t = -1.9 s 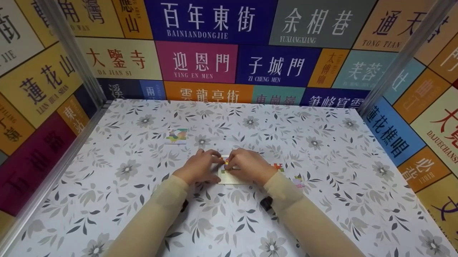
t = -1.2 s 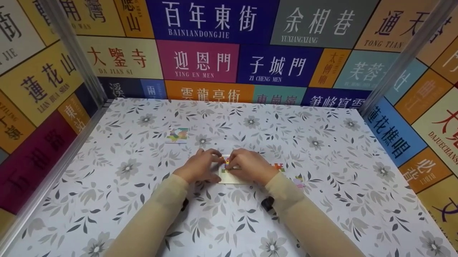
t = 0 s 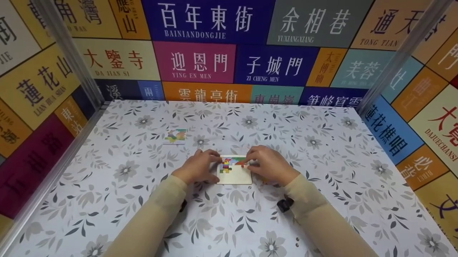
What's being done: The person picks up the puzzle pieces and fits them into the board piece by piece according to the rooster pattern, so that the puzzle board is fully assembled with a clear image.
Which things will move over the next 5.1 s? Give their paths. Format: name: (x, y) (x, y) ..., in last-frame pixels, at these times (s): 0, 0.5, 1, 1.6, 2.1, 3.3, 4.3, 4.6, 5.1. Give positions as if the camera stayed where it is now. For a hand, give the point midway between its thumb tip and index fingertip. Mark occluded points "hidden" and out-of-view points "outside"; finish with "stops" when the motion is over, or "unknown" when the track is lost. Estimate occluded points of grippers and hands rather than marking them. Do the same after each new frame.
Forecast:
green and blue rooster body puzzle piece: hidden hidden (265, 167) (265, 167) (264, 166) (260, 168) (246, 168) (241, 168) (235, 170)
right hand: (249, 163) (260, 161) (268, 162) (270, 165) (270, 165) (266, 163) (252, 165) (248, 166) (242, 167)

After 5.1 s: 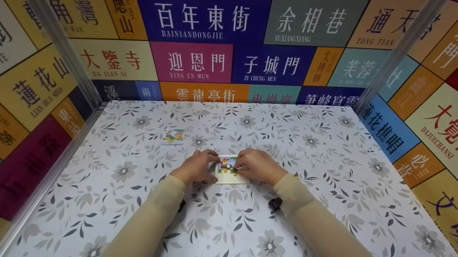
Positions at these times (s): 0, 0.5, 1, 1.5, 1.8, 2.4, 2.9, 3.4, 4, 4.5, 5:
right hand: (240, 166) (238, 166) (238, 167) (243, 167) (253, 168) (265, 168) (275, 165) (283, 164) stops

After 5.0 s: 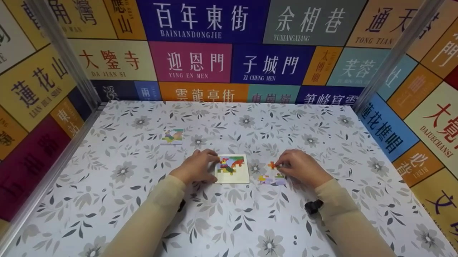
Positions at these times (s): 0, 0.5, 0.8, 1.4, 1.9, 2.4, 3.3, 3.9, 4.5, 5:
orange rooster tail puzzle piece: (274, 165) (271, 165) (268, 165) (257, 165) (249, 166) (241, 168) stops
right hand: (281, 165) (278, 165) (275, 165) (265, 165) (257, 166) (249, 168) (245, 167) stops

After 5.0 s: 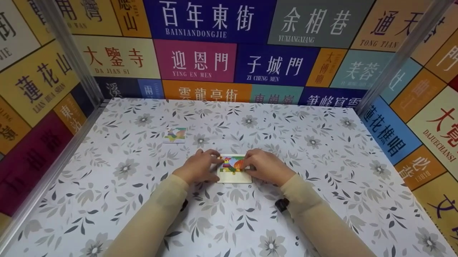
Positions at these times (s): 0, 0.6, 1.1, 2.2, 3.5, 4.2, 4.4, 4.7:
pink and lilac corner puzzle piece: hidden hidden hidden (296, 184) (298, 182) (293, 178) (290, 177) (284, 177)
right hand: (246, 168) (246, 168) (262, 167) (286, 170) (303, 178) (297, 176) (294, 174) (290, 173)

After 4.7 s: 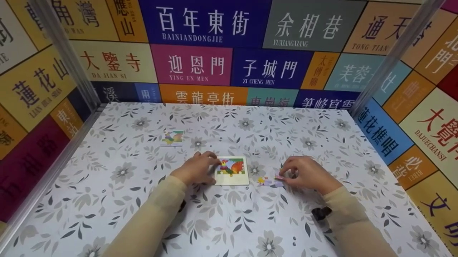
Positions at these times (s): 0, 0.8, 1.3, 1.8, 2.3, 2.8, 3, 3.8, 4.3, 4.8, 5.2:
pink and lilac corner puzzle piece: (281, 178) (269, 177) (260, 176) (249, 176) (240, 177) (231, 178) (227, 178) (222, 178) stops
right hand: (286, 174) (274, 174) (266, 174) (255, 173) (244, 176) (236, 178) (232, 178) (227, 177) stops

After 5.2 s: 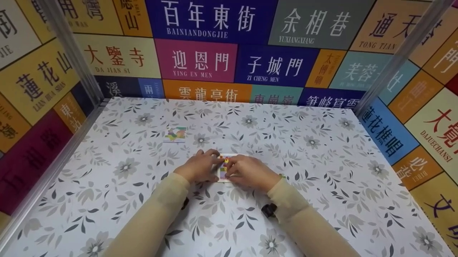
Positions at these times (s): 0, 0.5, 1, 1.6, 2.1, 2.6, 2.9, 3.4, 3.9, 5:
lilac puzzle piece with yellow rooster feet: (264, 179) (264, 179) (264, 179) (264, 179) (265, 179) (264, 178) (261, 177) (258, 176) (252, 174) (237, 174)
right hand: (232, 175) (245, 171) (257, 170) (265, 170) (271, 177) (273, 178) (270, 178) (266, 176) (260, 175) (246, 175)

